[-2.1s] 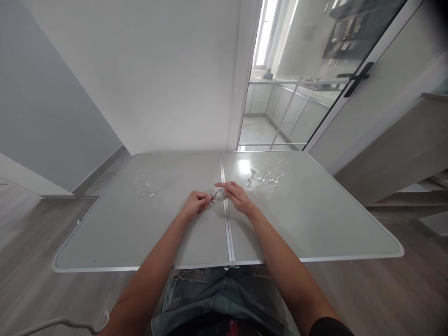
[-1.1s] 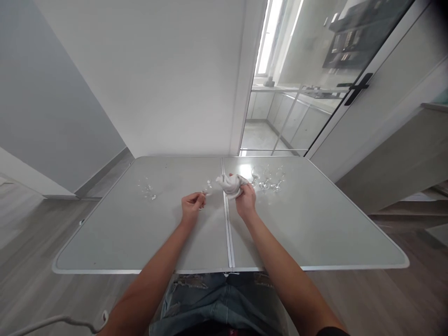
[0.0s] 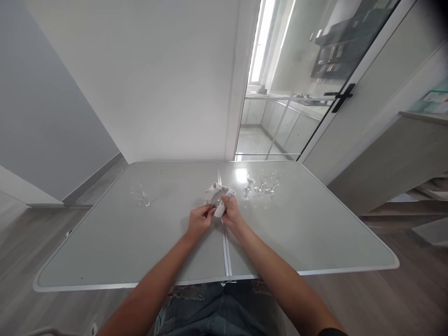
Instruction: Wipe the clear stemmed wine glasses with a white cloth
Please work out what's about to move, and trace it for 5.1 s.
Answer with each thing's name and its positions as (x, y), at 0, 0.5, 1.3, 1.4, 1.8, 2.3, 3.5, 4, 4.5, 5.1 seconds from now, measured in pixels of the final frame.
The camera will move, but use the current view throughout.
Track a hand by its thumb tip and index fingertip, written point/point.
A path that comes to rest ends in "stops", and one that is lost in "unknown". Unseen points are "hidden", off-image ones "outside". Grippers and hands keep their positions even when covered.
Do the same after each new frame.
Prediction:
white cloth: (220, 199) (219, 197) (219, 201) (220, 202) (218, 201) (219, 202) (220, 200) (220, 203) (210, 215) (211, 209)
clear stemmed wine glass: (216, 200) (217, 198) (217, 201) (217, 201) (216, 201) (217, 201) (220, 199) (210, 203) (208, 202) (203, 200)
left hand: (216, 208)/(213, 216) (215, 209)/(215, 212) (219, 208)/(217, 214) (218, 207)/(214, 217) (217, 207)/(216, 214) (217, 206)/(215, 215) (218, 213)/(217, 215) (206, 204)/(205, 197) (205, 203)/(208, 192) (204, 201)/(200, 191)
right hand: (223, 194)/(222, 191) (220, 195)/(220, 192) (219, 196)/(219, 195) (220, 199)/(219, 196) (218, 195)/(219, 194) (218, 198)/(218, 196) (215, 199)/(219, 196) (211, 205)/(215, 202) (207, 212)/(207, 209) (210, 208)/(204, 204)

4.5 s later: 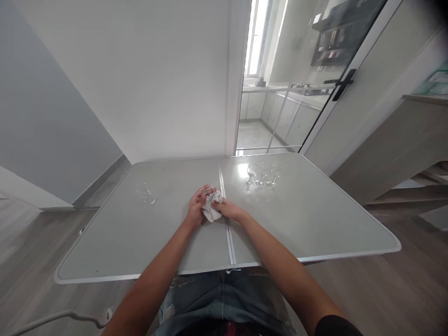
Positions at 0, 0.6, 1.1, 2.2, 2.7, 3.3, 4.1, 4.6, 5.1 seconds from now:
white cloth: (212, 208) (212, 203) (212, 205) (208, 198) (215, 208) (221, 213) (221, 205) (228, 192) (215, 192)
clear stemmed wine glass: (209, 196) (205, 194) (206, 195) (202, 193) (205, 195) (206, 199) (209, 197) (203, 195) (200, 198)
left hand: (206, 197)/(209, 187) (205, 195)/(202, 186) (205, 196)/(204, 186) (203, 195)/(201, 184) (202, 199)/(205, 187) (199, 205)/(206, 189) (205, 203)/(212, 190) (201, 194)/(197, 186) (210, 196)/(206, 194)
right hand: (209, 205)/(209, 203) (211, 201)/(206, 198) (209, 203)/(212, 205) (211, 199)/(212, 202) (211, 201)/(213, 206) (214, 205)/(214, 210) (217, 204)/(217, 204) (233, 182)/(229, 185) (218, 188)/(215, 188)

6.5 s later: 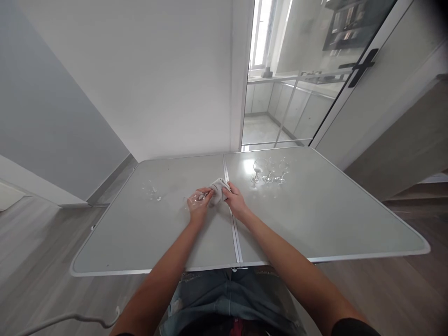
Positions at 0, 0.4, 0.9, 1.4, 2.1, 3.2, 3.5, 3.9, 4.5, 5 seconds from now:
white cloth: (218, 190) (210, 190) (214, 189) (213, 194) (219, 187) (217, 187) (212, 187) (210, 194) (218, 192) (216, 202)
clear stemmed wine glass: (202, 197) (197, 195) (200, 197) (191, 194) (208, 190) (214, 191) (208, 186) (205, 187) (215, 186) (208, 193)
left hand: (213, 193)/(211, 192) (210, 193)/(208, 192) (214, 194)/(211, 193) (201, 188)/(199, 189) (218, 194)/(217, 201) (221, 200)/(219, 199) (217, 195)/(217, 194) (216, 197)/(215, 198) (211, 192)/(211, 188) (209, 191)/(208, 185)
right hand: (222, 187)/(223, 190) (214, 201)/(211, 195) (216, 196)/(214, 190) (218, 199)/(217, 196) (222, 188)/(225, 186) (217, 204)/(209, 204) (216, 196)/(208, 193) (216, 195)/(213, 202) (218, 194)/(219, 195) (213, 201)/(215, 203)

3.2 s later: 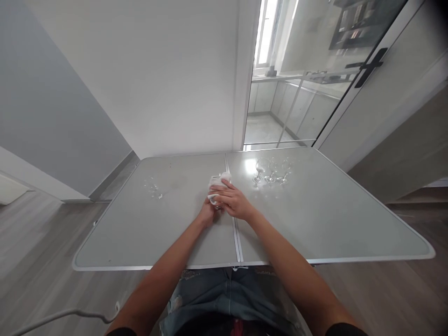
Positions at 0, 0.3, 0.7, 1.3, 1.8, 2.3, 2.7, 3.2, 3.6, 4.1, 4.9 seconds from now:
white cloth: (218, 186) (214, 186) (211, 193) (219, 191) (217, 201) (227, 186) (224, 193) (253, 191) (274, 190) (273, 189) hidden
clear stemmed wine glass: (216, 189) (210, 185) (207, 186) (217, 185) (210, 192) (204, 189) (211, 191) (246, 186) (272, 182) (272, 179) (264, 182)
left hand: (222, 199)/(220, 198) (218, 194)/(219, 193) (217, 196)/(216, 197) (212, 191)/(213, 187) (210, 190)/(210, 184) (200, 187)/(203, 180) (208, 190)/(205, 181) (221, 195)/(216, 187) (219, 194)/(219, 199) (217, 193)/(217, 198) (139, 200)/(148, 203)
right hand: (219, 203)/(210, 202) (218, 195)/(209, 192) (218, 194)/(214, 201) (219, 193)/(220, 194) (214, 200)/(216, 202) (228, 184)/(228, 190) (222, 196)/(218, 187) unknown

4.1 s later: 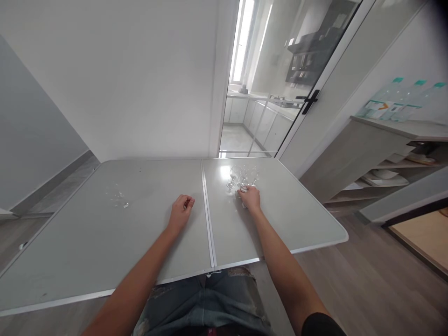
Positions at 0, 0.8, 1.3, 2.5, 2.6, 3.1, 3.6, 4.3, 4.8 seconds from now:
white cloth: (244, 194) hidden hidden (204, 200) (207, 196) (198, 204) (198, 210) (198, 204) (201, 204)
clear stemmed wine glass: (118, 198) (118, 198) (115, 200) (180, 198) (186, 197) (195, 205) (196, 211) (195, 206) (195, 206)
left hand: (192, 200)/(192, 205) (99, 211)/(111, 214) (127, 199)/(113, 202) (189, 201)/(183, 194) (189, 205)/(185, 194) (190, 212)/(194, 200) (192, 217)/(187, 220) (191, 213)/(190, 208) (193, 213)/(189, 209)

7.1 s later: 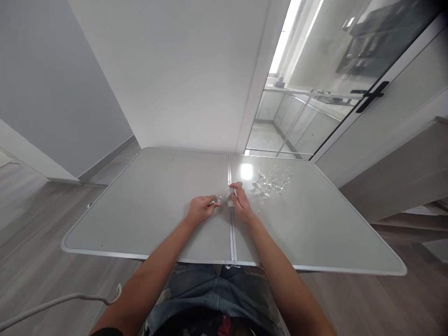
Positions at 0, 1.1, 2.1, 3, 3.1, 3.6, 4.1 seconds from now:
white cloth: (228, 197) (229, 198) (235, 188) (232, 203) (231, 204) (226, 199) (232, 207)
clear stemmed wine glass: (221, 199) (222, 200) (218, 189) (227, 197) (227, 198) (223, 194) (227, 195)
left hand: (219, 203)/(215, 203) (221, 206)/(218, 202) (214, 195)/(216, 198) (221, 205)/(222, 212) (222, 204)/(221, 212) (216, 199)/(219, 200) (225, 202)/(218, 211)
right hand: (233, 194)/(230, 187) (236, 199)/(232, 195) (247, 187)/(248, 176) (231, 203)/(229, 182) (230, 202)/(228, 182) (228, 192)/(232, 178) (231, 192)/(225, 185)

